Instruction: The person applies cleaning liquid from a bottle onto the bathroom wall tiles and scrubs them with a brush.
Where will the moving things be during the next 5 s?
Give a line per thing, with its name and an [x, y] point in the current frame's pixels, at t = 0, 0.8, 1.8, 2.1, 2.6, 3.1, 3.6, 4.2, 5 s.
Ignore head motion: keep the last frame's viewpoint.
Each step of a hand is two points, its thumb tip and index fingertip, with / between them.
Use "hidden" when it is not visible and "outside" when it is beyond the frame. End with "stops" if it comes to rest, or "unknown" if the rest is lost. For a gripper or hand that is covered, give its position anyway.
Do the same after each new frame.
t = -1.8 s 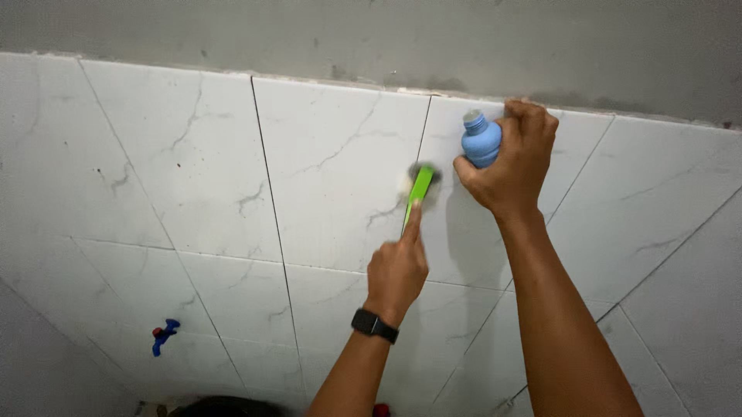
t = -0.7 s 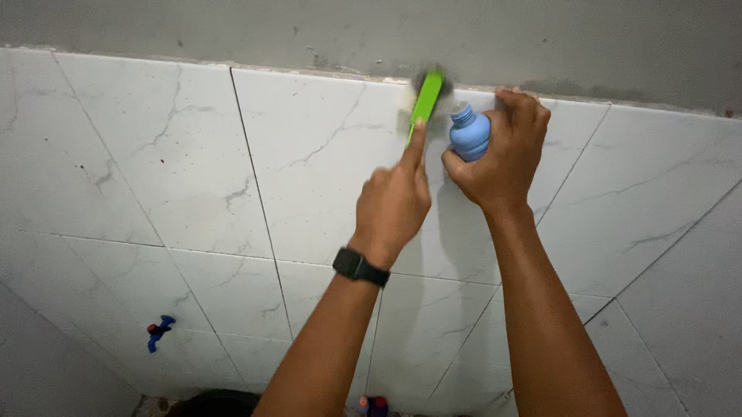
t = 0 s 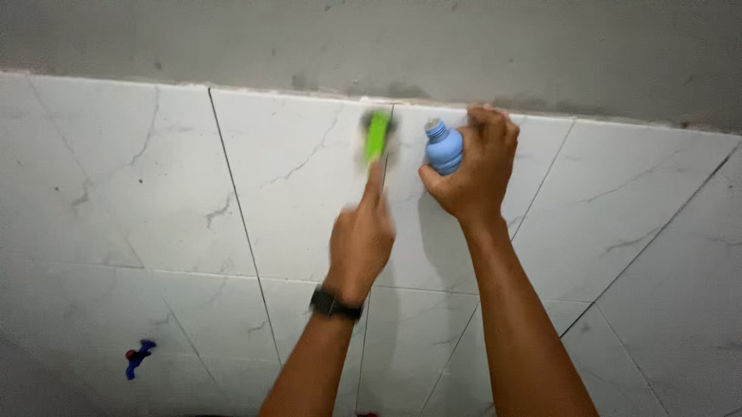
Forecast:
green scrub brush: [374, 151] [350, 186] [356, 187] [377, 142] [362, 176] [368, 225] [369, 217] [378, 223] [370, 235]
light blue cleaner bottle with orange label: [448, 158] [467, 138] [466, 153] [456, 157] [451, 156] [450, 158] [450, 154] [448, 156] [445, 157]
left hand: [385, 201]/[370, 158] [357, 229]/[349, 189] [356, 233]/[349, 189] [375, 199]/[372, 152] [370, 223]/[357, 179] [374, 269]/[365, 227] [375, 259]/[365, 218] [389, 259]/[374, 218] [374, 271]/[365, 235]
right hand: [432, 161]/[455, 138] [444, 155]/[458, 113] [442, 157]/[458, 123] [438, 170]/[468, 125] [440, 159]/[461, 137] [437, 159]/[459, 137] [436, 161]/[457, 139] stops

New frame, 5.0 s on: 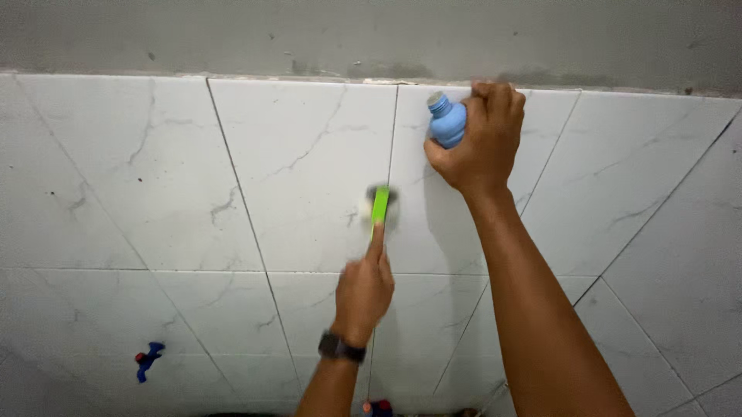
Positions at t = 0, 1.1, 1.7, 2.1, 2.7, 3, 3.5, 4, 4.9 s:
green scrub brush: [378, 215] [378, 154] [382, 137] [373, 100] [342, 115] [353, 194] [334, 124] [340, 107] [358, 135]
left hand: [384, 251]/[373, 216] [389, 206]/[373, 164] [391, 191]/[377, 144] [380, 163]/[371, 119] [349, 169]/[339, 127] [359, 229]/[348, 192] [342, 181]/[329, 137] [347, 166]/[335, 118] [368, 190]/[354, 145]

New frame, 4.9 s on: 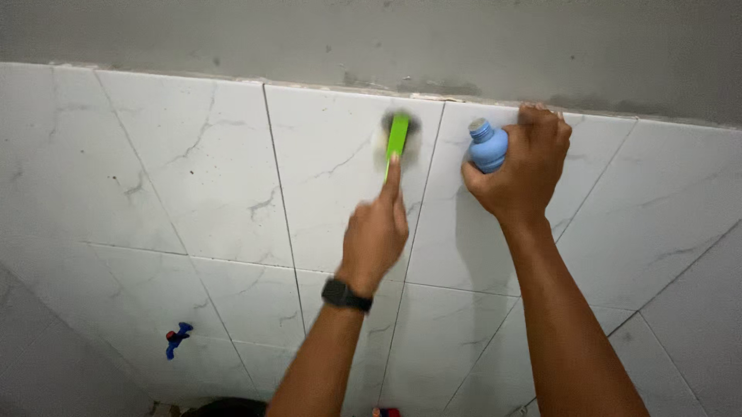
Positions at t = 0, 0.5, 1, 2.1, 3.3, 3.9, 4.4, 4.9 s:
green scrub brush: [395, 147] [406, 127] [428, 125] [404, 154] [387, 197] [370, 205] [368, 195] [370, 135]
light blue cleaner bottle with orange label: [490, 156] [489, 158] [486, 160] [458, 245] [286, 169] [249, 93] [247, 93] [253, 90]
left hand: [399, 200]/[390, 157] [407, 185]/[402, 140] [429, 184]/[422, 141] [416, 198]/[401, 158] [305, 187]/[289, 164] [263, 113]/[232, 80] [262, 114]/[232, 82] [269, 111]/[242, 88]
right hand: [474, 158]/[500, 141] [474, 157]/[500, 139] [471, 161]/[499, 139] [435, 228]/[452, 200] [379, 242]/[387, 212] [357, 242]/[370, 219] [355, 232]/[369, 209] [360, 179]/[368, 152]

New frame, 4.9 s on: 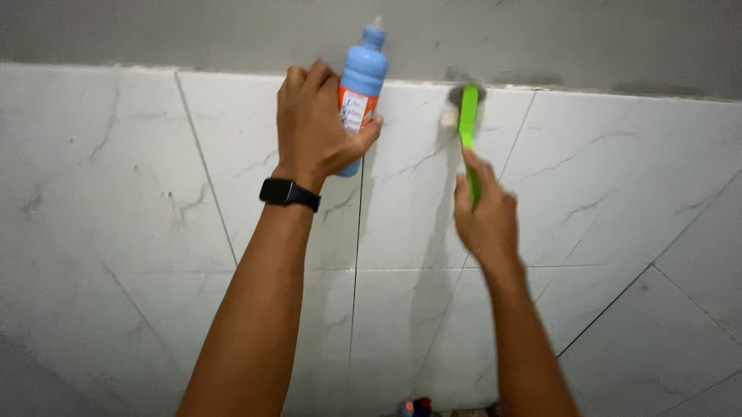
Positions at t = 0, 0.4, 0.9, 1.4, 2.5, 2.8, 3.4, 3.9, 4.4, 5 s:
green scrub brush: [467, 137] [458, 145] [451, 188] [452, 185] [447, 115] [423, 212] [427, 180] [451, 121] [451, 147] [447, 163]
light blue cleaner bottle with orange label: [359, 102] [355, 106] [355, 105] [354, 101] [346, 109] [343, 109] [344, 113] [341, 113] [340, 101] [343, 91]
left hand: [377, 122]/[345, 101] [369, 128]/[341, 110] [365, 127]/[342, 110] [362, 122]/[338, 105] [359, 127]/[329, 104] [352, 128]/[323, 107] [352, 130]/[323, 103] [351, 128]/[321, 99] [342, 120]/[325, 96] [347, 110]/[330, 76]
right hand: [460, 179]/[463, 153] [456, 194]/[459, 168] [454, 222]/[451, 201] [449, 223]/[449, 198] [442, 159]/[446, 134] [416, 244]/[421, 220] [419, 212]/[425, 188] [446, 168]/[449, 143] [448, 186]/[452, 161] [443, 205]/[447, 181]

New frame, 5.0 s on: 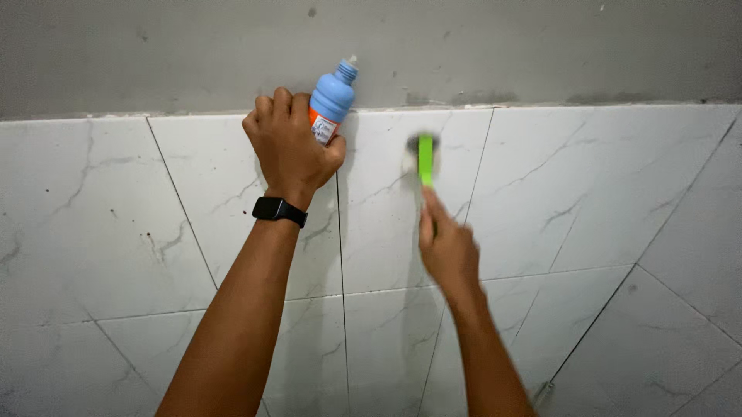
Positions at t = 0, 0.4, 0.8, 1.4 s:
green scrub brush: [425, 177] [432, 205] [432, 126] [429, 134]
right hand: [425, 216]/[428, 194] [428, 240]/[432, 213] [432, 174]/[433, 145] [430, 177]/[431, 148]

